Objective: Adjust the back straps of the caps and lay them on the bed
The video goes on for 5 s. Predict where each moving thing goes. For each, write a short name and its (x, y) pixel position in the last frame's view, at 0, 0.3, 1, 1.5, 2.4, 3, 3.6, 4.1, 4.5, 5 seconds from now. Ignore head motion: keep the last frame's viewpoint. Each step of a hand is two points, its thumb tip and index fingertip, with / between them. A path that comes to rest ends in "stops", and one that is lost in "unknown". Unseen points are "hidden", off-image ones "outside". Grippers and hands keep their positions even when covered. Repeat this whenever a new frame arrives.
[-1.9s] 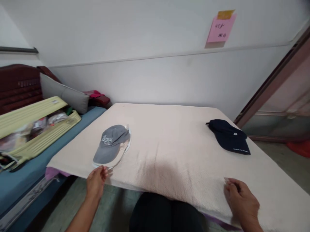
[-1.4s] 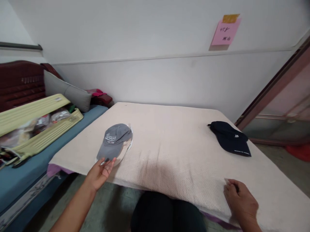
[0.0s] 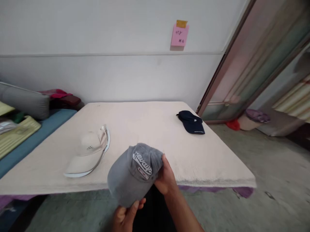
grey baseball cap with white lettering: (136, 173) (146, 180) (136, 194) (143, 222) (143, 229) (143, 230) (144, 229) (144, 230) stops
left hand: (139, 200)/(140, 198) (128, 208)/(128, 200) (124, 182)/(126, 169) (134, 193)/(141, 196) (141, 199)/(144, 200) (140, 197)/(142, 200) (142, 199)/(144, 202) (142, 199)/(144, 202) (141, 200)/(143, 204) (143, 202)/(145, 202)
right hand: (161, 155)/(150, 156) (165, 168)/(161, 159) (152, 202)/(148, 193) (170, 176)/(166, 176) (150, 195)/(152, 201) (149, 197)/(151, 207) (148, 196)/(150, 208) (148, 202)/(152, 213) (148, 199)/(151, 212) (148, 205)/(152, 216)

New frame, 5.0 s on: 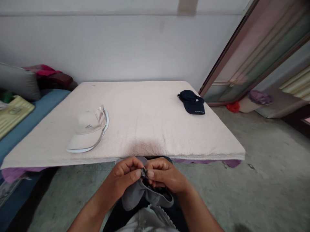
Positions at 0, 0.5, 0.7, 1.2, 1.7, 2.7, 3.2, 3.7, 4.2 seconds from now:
grey baseball cap with white lettering: (143, 193) (142, 194) (140, 193) (138, 195) (135, 201) (139, 200) (141, 197) (145, 195) (143, 197)
left hand: (142, 170)/(143, 170) (143, 170)/(146, 169) (143, 169)/(146, 167) (145, 171)/(149, 167) (149, 181)/(150, 180) (142, 182)/(143, 181) (147, 182)/(141, 182) (146, 177)/(143, 178) (145, 178)/(142, 180)
right hand: (147, 173)/(151, 181) (146, 171)/(146, 167) (145, 172)/(145, 167) (147, 171)/(149, 179) (151, 181)/(154, 189) (163, 175)/(165, 182) (152, 180)/(158, 188) (150, 175)/(153, 182) (148, 180)/(149, 180)

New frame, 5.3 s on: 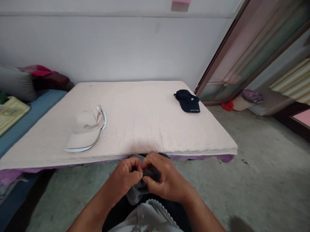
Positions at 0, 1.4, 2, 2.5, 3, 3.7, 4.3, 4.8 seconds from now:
grey baseball cap with white lettering: (139, 189) (138, 187) (126, 177) (109, 167) (122, 157) (165, 98) (169, 101) (167, 102)
left hand: (141, 174)/(140, 174) (138, 170)/(136, 174) (101, 159)/(105, 157) unknown
right hand: (149, 177)/(145, 173) (150, 174)/(147, 170) (158, 158)/(157, 155) (144, 171)/(138, 161) (160, 172)/(152, 165) (182, 103)/(181, 103) (177, 108)/(176, 109) (167, 129)/(166, 129)

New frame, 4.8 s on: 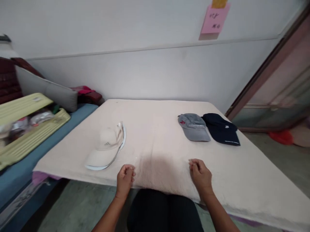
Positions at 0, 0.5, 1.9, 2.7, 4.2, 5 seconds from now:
right hand: (193, 162)/(192, 161) (191, 164)/(190, 162) outside outside outside outside

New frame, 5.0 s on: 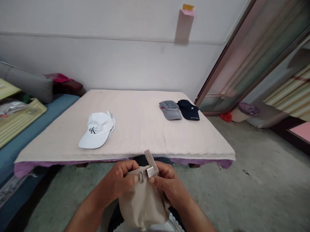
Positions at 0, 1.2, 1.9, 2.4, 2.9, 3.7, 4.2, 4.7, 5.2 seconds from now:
beige baseball cap: (142, 199) (144, 203) (141, 203) stops
left hand: (141, 178)/(137, 180) (144, 179)/(140, 182) (140, 181)/(137, 184) (143, 179)/(138, 183) (143, 179)/(138, 182) (140, 176)/(140, 178) (138, 176)/(140, 177) (138, 174)/(140, 174) (141, 173)/(141, 176)
right hand: (149, 179)/(146, 176) (149, 181)/(146, 176) (146, 183)/(143, 178) (145, 183)/(143, 180) (144, 184)/(144, 181) (153, 172)/(150, 180) (156, 170)/(154, 176) (154, 171)/(153, 179) (149, 177)/(150, 177)

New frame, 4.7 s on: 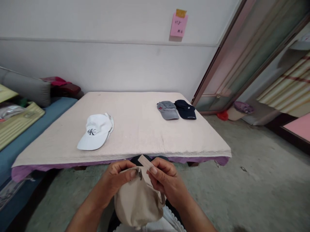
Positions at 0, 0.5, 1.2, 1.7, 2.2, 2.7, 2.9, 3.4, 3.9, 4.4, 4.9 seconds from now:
beige baseball cap: (139, 198) (138, 199) (137, 196) (138, 192) (137, 188) (138, 187) (138, 186) (136, 191) (133, 198) stops
left hand: (136, 171)/(138, 171) (139, 170)/(139, 173) (143, 176)/(145, 174) (140, 178)/(140, 180) (135, 177)/(137, 179) (131, 177)/(132, 179) (132, 177)/(132, 180) (131, 175)/(132, 176) (131, 177)/(131, 179) (129, 178)/(130, 179) (128, 180)/(130, 179)
right hand: (151, 167)/(151, 174) (147, 172)/(147, 173) (143, 176)/(141, 176) (148, 172)/(147, 179) (149, 169)/(149, 175) (157, 158)/(155, 164) (157, 159)/(155, 168) (156, 161)/(158, 171) (147, 171)/(148, 180) (145, 175)/(148, 185) (145, 174)/(148, 183)

